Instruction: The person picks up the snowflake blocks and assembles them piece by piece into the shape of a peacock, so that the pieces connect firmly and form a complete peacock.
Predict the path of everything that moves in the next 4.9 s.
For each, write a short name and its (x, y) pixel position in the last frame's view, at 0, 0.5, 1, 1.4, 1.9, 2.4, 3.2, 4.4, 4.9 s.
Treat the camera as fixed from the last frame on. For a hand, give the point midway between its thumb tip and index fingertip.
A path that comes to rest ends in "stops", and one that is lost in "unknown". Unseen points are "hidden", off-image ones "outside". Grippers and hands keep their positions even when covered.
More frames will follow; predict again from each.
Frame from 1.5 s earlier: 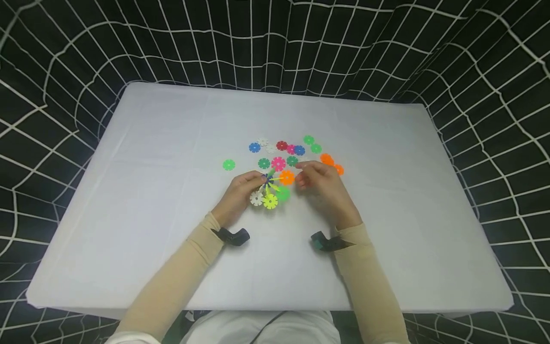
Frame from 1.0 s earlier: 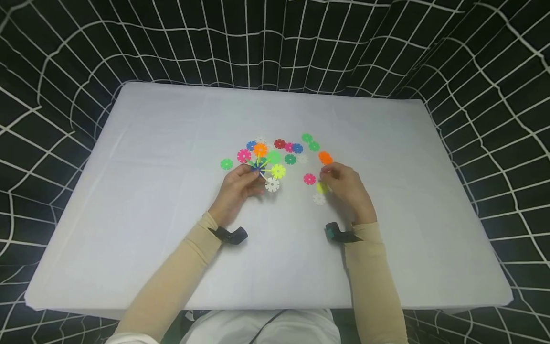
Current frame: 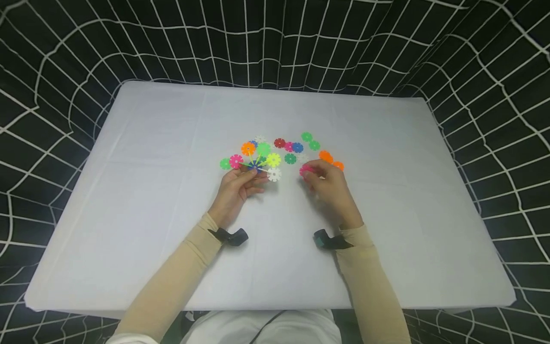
pink snowflake block: (306, 171) (287, 175) (287, 176) (286, 178) (289, 177) (285, 177) (280, 177) (279, 169) (284, 180)
pink snowflake block: hidden hidden hidden hidden hidden hidden hidden (309, 179) (290, 174)
right hand: (311, 172) (293, 177) (293, 180) (291, 182) (294, 180) (290, 181) (284, 182) (314, 179) (294, 175)

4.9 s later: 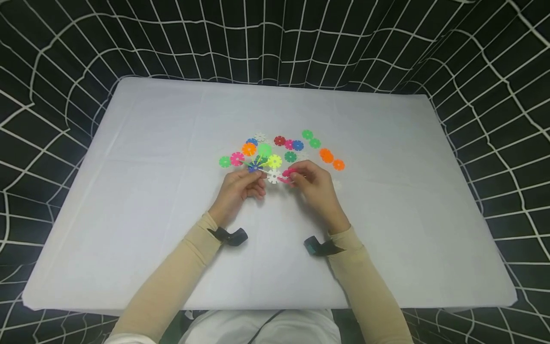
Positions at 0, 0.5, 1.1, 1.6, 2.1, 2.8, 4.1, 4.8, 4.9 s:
multicolored snowflake block assembly: (257, 161) (259, 163) (259, 164) (258, 164) (257, 162) (252, 160) (264, 170) stops
pink snowflake block: (284, 179) (285, 182) (285, 184) (282, 185) (281, 186) (266, 188) (271, 199) stops
pink snowflake block: (290, 173) (288, 177) (288, 177) (285, 179) (282, 178) (270, 179) (277, 193) stops
yellow snowflake block: (325, 188) (325, 188) (325, 188) (325, 188) (325, 188) hidden (292, 173) stops
left hand: (269, 176) (271, 178) (271, 179) (270, 179) (268, 177) (254, 171) (263, 181) stops
right hand: (294, 174) (293, 176) (292, 177) (290, 180) (286, 179) (326, 170) (296, 175) stops

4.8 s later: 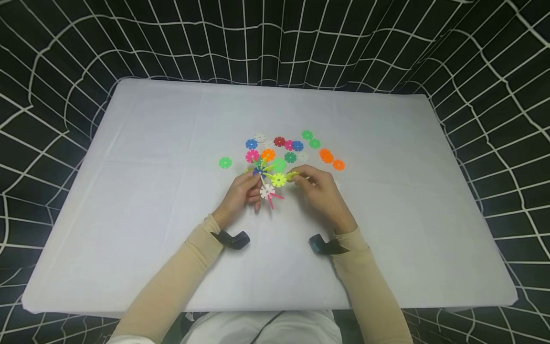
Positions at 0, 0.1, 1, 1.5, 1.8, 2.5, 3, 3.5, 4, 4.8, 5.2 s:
multicolored snowflake block assembly: (265, 171) (265, 171) (265, 171) (265, 171) (264, 171) (263, 170) (257, 163) (260, 164) (262, 168) (266, 169) (267, 170)
pink snowflake block: (271, 203) (271, 203) (268, 202) (269, 203) (268, 202) (272, 197) (275, 189) (282, 186) (281, 195) stops
pink snowflake block: (277, 196) (277, 196) (275, 196) (276, 196) (275, 194) (278, 191) (277, 180) (283, 178) (284, 186) stops
yellow snowflake block: (291, 176) (291, 176) (290, 176) (290, 175) (291, 173) (289, 171) (281, 158) (283, 157) (288, 164) stops
white snowflake block: hidden hidden hidden hidden hidden hidden hidden (332, 181) (295, 172) (296, 170) (296, 167)
right hand: (297, 178) (297, 178) (295, 179) (296, 177) (295, 176) (297, 174) (339, 177) (338, 180) (301, 172) stops

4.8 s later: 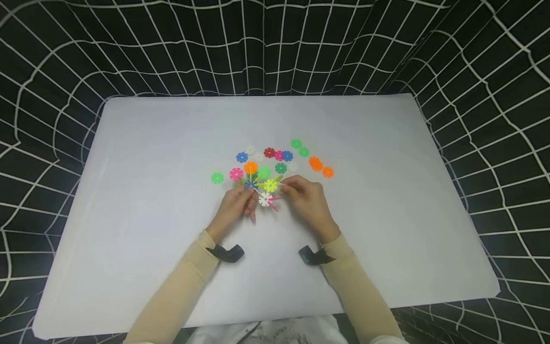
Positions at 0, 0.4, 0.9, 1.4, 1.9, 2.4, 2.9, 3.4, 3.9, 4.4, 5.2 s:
multicolored snowflake block assembly: (255, 183) (256, 182) (250, 169) (250, 169) (248, 170) (249, 171) (251, 172) (252, 174) (253, 175) (250, 171) (247, 174)
pink snowflake block: (273, 206) (274, 207) (276, 183) (276, 182) (274, 184) (273, 188) (274, 191) (276, 193) (278, 194) (264, 192) (252, 203)
pink snowflake block: (276, 199) (277, 199) (275, 176) (275, 175) (273, 176) (272, 181) (273, 185) (275, 186) (277, 187) (269, 189) (258, 198)
yellow snowflake block: (278, 179) (279, 177) (267, 156) (267, 155) (266, 156) (269, 160) (271, 161) (268, 162) (269, 163) (270, 166) (266, 176)
white snowflake block: (283, 184) (283, 183) (273, 161) (273, 160) (272, 161) (275, 165) hidden hidden hidden (274, 172) hidden
white snowflake block: hidden hidden hidden (314, 203) (289, 168) (277, 170) (277, 170) (277, 172) (277, 173) (272, 180) (262, 191)
left hand: (260, 196) (261, 195) (260, 182) (260, 182) (258, 182) (257, 183) (257, 185) (253, 190) (252, 190) (252, 180) (247, 176)
right hand: (287, 188) (286, 183) (311, 201) (316, 207) (296, 167) (283, 172) (283, 177) (282, 177) (280, 175) (275, 182) (291, 189)

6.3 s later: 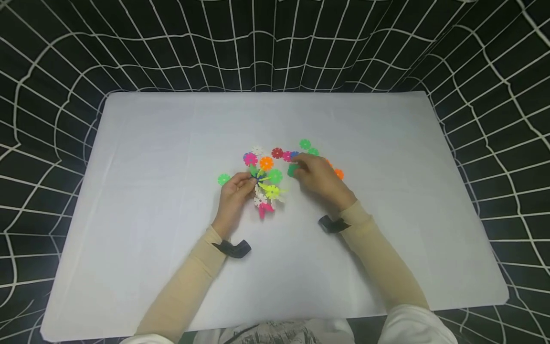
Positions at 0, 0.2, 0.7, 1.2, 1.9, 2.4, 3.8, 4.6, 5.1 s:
pink snowflake block: (262, 211) (260, 212) (263, 215) (262, 213) (278, 201) (274, 206) (272, 210) stops
pink snowflake block: (269, 207) (268, 209) (270, 211) (269, 209) (281, 194) (279, 201) (278, 204) stops
yellow snowflake block: (280, 192) (281, 192) (283, 192) (283, 190) hidden hidden (286, 182) stops
white snowflake block: (280, 200) (281, 200) (283, 199) hidden hidden hidden (287, 191) stops
dark green snowflake block: (293, 169) (290, 167) (286, 173) (282, 174) (271, 155) (274, 162) (276, 163) stops
white snowflake block: hidden hidden hidden hidden hidden (301, 171) (284, 167) stops
right hand: (298, 168) (297, 167) (292, 171) (288, 174) (307, 169) (308, 171) (287, 168) (290, 170) (290, 172)

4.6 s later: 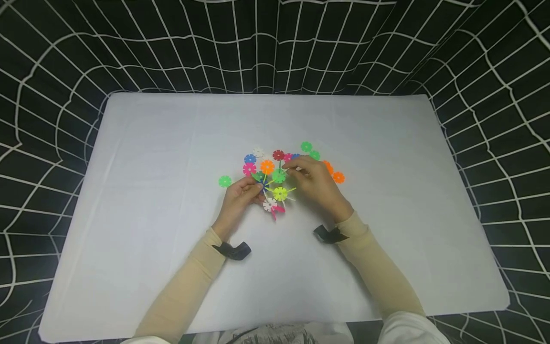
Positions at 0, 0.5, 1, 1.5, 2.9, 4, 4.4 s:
pink snowflake block: (273, 214) (272, 214) (271, 214) (267, 220) (271, 214) (277, 203) (276, 205)
pink snowflake block: (279, 209) (278, 209) (278, 209) (274, 218) (277, 209) (280, 197) (280, 199)
yellow snowflake block: (290, 189) (288, 188) (289, 189) (292, 201) (288, 191) (286, 175) (285, 178)
white snowflake block: (290, 199) (288, 197) (288, 199) (289, 210) (288, 200) (288, 184) (288, 185)
white snowflake block: (284, 204) (282, 203) (282, 204) (282, 214) hidden (284, 190) (283, 193)
light green snowflake block: (315, 156) (315, 156) (315, 156) (315, 156) (315, 156) (288, 167) (283, 167)
right hand: (291, 172) (291, 174) (308, 163) (271, 172) (316, 141) (298, 166) (292, 171)

